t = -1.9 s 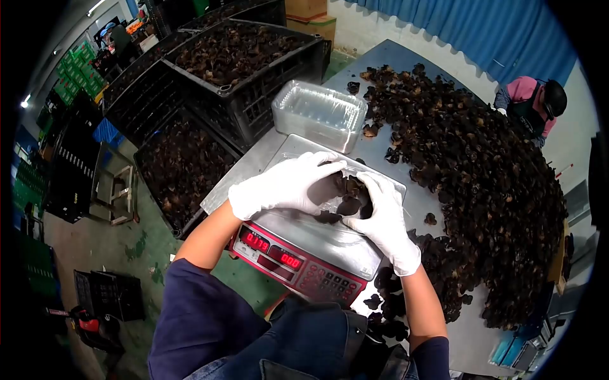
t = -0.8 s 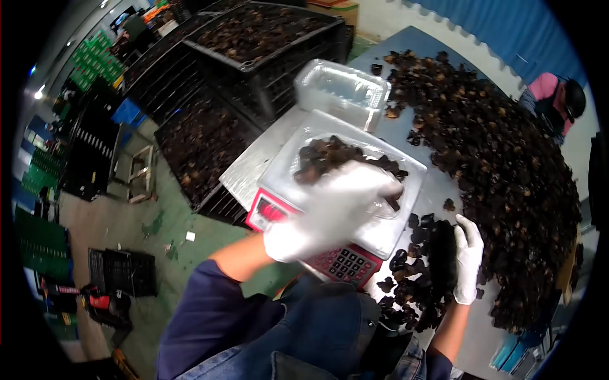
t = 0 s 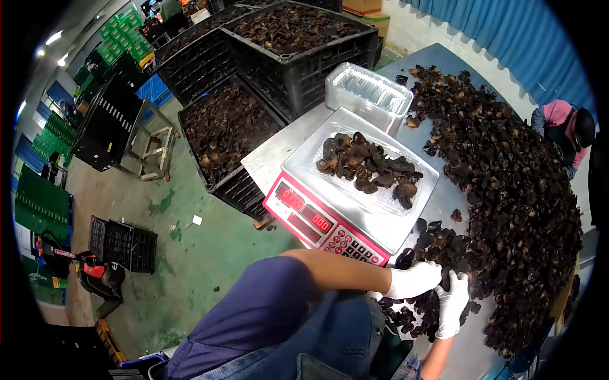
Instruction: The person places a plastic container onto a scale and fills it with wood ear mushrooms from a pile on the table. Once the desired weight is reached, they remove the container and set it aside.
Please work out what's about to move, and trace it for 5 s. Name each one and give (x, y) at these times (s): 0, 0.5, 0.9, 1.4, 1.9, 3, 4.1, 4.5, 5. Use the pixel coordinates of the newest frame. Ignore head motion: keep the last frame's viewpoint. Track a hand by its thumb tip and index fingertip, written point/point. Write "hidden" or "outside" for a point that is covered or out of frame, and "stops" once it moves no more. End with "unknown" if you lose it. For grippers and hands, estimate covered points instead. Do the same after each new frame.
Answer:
clear plastic container: (367, 168) (367, 168) (367, 168) (367, 168) (367, 168) (367, 168) (407, 192) (470, 311) (457, 377)
small bunch of wood ear mushrooms: (453, 275) (458, 283) (454, 216) (405, 177) hidden hidden hidden hidden hidden
left hand: (416, 281)/(423, 271) (432, 275)/(435, 269) (407, 188)/(416, 175) (339, 159)/(346, 135) (335, 162)/(337, 145) (321, 135)/(314, 117) (378, 158)/(363, 137) (446, 175)/(448, 153) (375, 101)/(378, 105)
right hand: (438, 290)/(452, 273) (453, 286)/(458, 279) (449, 216)/(453, 211) (397, 190)/(405, 171) (337, 169)/(347, 137) (453, 189)/(463, 180) (461, 206)/(439, 206) (481, 345)/(479, 337) outside

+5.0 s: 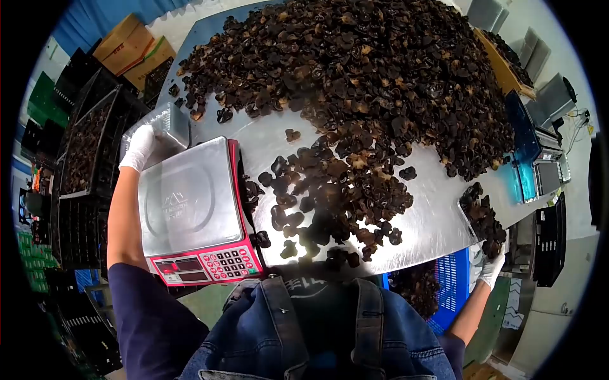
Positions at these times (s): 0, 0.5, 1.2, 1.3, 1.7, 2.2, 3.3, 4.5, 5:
clear plastic container: hidden (150, 135) (162, 198) stops
handful of wood ear mushrooms: hidden hidden hidden hidden hidden (340, 215) (363, 202) (178, 197) (174, 194)
left hand: (155, 138)/(161, 137) (150, 133)/(153, 128) (228, 229)/(227, 208) (249, 232)/(249, 211) (291, 240)/(289, 220) (293, 246)/(292, 223) (352, 213)/(351, 188) (168, 220)/(155, 188) (150, 227)/(140, 202)
right hand: (505, 241)/(499, 235) (462, 203)/(462, 195) (349, 184)/(349, 184) (348, 186)/(350, 181) (346, 174)/(351, 176) (377, 204)/(382, 206) (359, 218)/(359, 185) (185, 217)/(164, 168) (189, 193)/(181, 152)

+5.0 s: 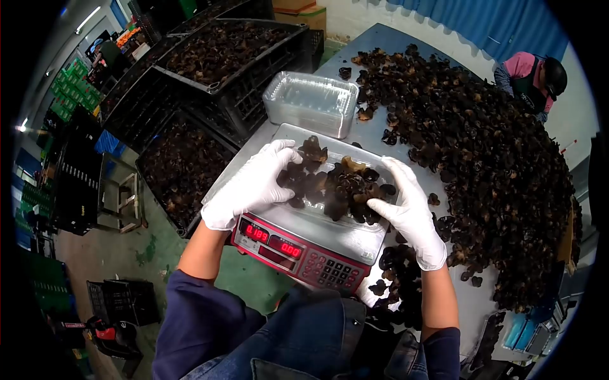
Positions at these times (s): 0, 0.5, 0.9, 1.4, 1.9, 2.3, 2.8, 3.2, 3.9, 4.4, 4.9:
clear plastic container: (336, 183) (336, 183) (336, 183) (336, 183) (336, 183) (336, 183) (347, 192) (435, 263) (464, 339) (471, 337) (471, 337)
clear plastic container: hidden hidden hidden hidden hidden hidden hidden hidden hidden (324, 95) (332, 178)
handful of wood ear mushrooms: (338, 184) (337, 188) (337, 188) (337, 188) (337, 188) (337, 188) (347, 191) (431, 261) (464, 338) (471, 337) (471, 337)
left hand: (290, 195)/(298, 163) (321, 168)/(333, 145) (397, 294)/(414, 276) (408, 284)/(413, 277) (289, 179)/(291, 163) (257, 157)/(261, 145) (300, 172)/(288, 150) (408, 250)/(414, 213) (302, 103)/(307, 101) (312, 96)/(318, 93) (334, 223)/(352, 209)
right hand: (371, 203)/(385, 160) (423, 212)/(428, 193) (423, 243)/(427, 227) (435, 246)/(438, 233) (428, 242)/(433, 229) (423, 227)/(426, 214) (410, 192)/(387, 184) (473, 282)/(472, 269) (466, 367)/(467, 360) (463, 357)/(475, 356) (398, 316)/(447, 299)

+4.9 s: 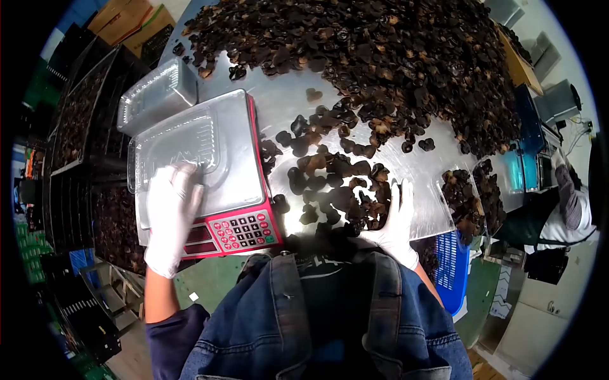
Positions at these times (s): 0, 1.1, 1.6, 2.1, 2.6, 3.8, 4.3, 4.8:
handful of wood ear mushrooms: (344, 195) (372, 175) (161, 139) (170, 151) stops
small bunch of wood ear mushrooms: hidden hidden hidden hidden hidden (373, 169) (350, 111) (350, 112)
left hand: (195, 189)/(193, 167) (362, 182)/(363, 162) (169, 156)/(157, 123) (158, 178)/(143, 126) (253, 215)/(259, 197) (344, 228)/(342, 200) (309, 142)/(305, 102) (330, 123)/(329, 114)
right hand: (356, 229)/(396, 183) (367, 189)/(369, 161) (159, 155)/(145, 125) (183, 126)/(180, 88) (351, 161)/(348, 154) (365, 175)/(371, 154) (355, 122)/(355, 98) (345, 113)/(345, 106)

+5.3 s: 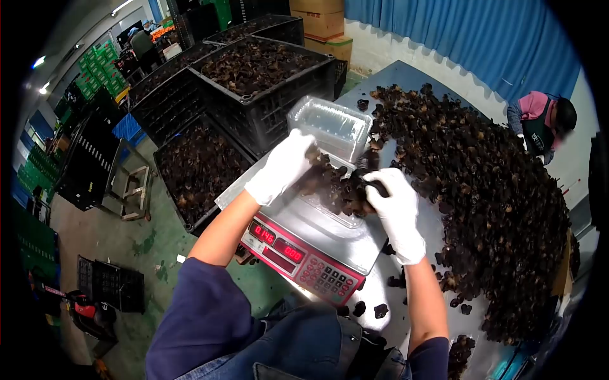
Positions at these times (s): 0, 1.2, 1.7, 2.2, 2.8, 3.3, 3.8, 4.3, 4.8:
clear plastic container: (335, 186) (335, 186) (337, 194) (363, 217) (416, 358) (433, 363) (452, 356) stops
handful of wood ear mushrooms: (335, 186) (335, 186) (337, 195) (363, 217) (415, 357) (433, 363) (452, 356) stops
left hand: (313, 159)/(310, 151) (286, 146)/(284, 138) (306, 162)/(307, 153) (330, 180)/(332, 170) (439, 323)/(446, 310) (455, 292)/(460, 280) (332, 131)/(336, 132) (330, 133)/(334, 132) (335, 126)/(339, 125)
right hand: (372, 189)/(370, 179) (429, 251)/(438, 238) (358, 195)/(363, 176) (422, 221)/(406, 218) outside/(438, 370) outside (385, 347)/(399, 340) (340, 306)/(354, 287) (386, 251)/(385, 246)

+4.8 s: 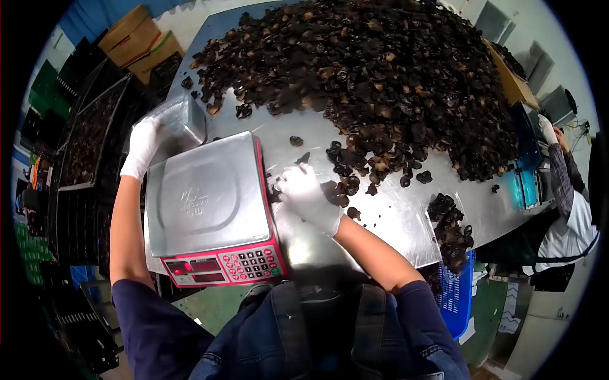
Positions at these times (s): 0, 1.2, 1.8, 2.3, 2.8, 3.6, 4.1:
clear plastic container: (164, 122) (189, 187) stops
handful of wood ear mushrooms: hidden hidden (362, 163) (367, 161) (236, 147) (187, 186) (187, 186)
left hand: (160, 131)/(163, 127) (348, 127)/(343, 116) (333, 187)/(336, 127) (358, 173)/(356, 150) (228, 170)/(223, 135) (176, 213)/(159, 162) (264, 224)/(266, 198)
right hand: (286, 192)/(281, 189) (376, 180)/(378, 163) (371, 197)/(384, 139) (362, 177)/(364, 146) (248, 165)/(228, 126) (239, 178)/(230, 144) (371, 179)/(373, 159)

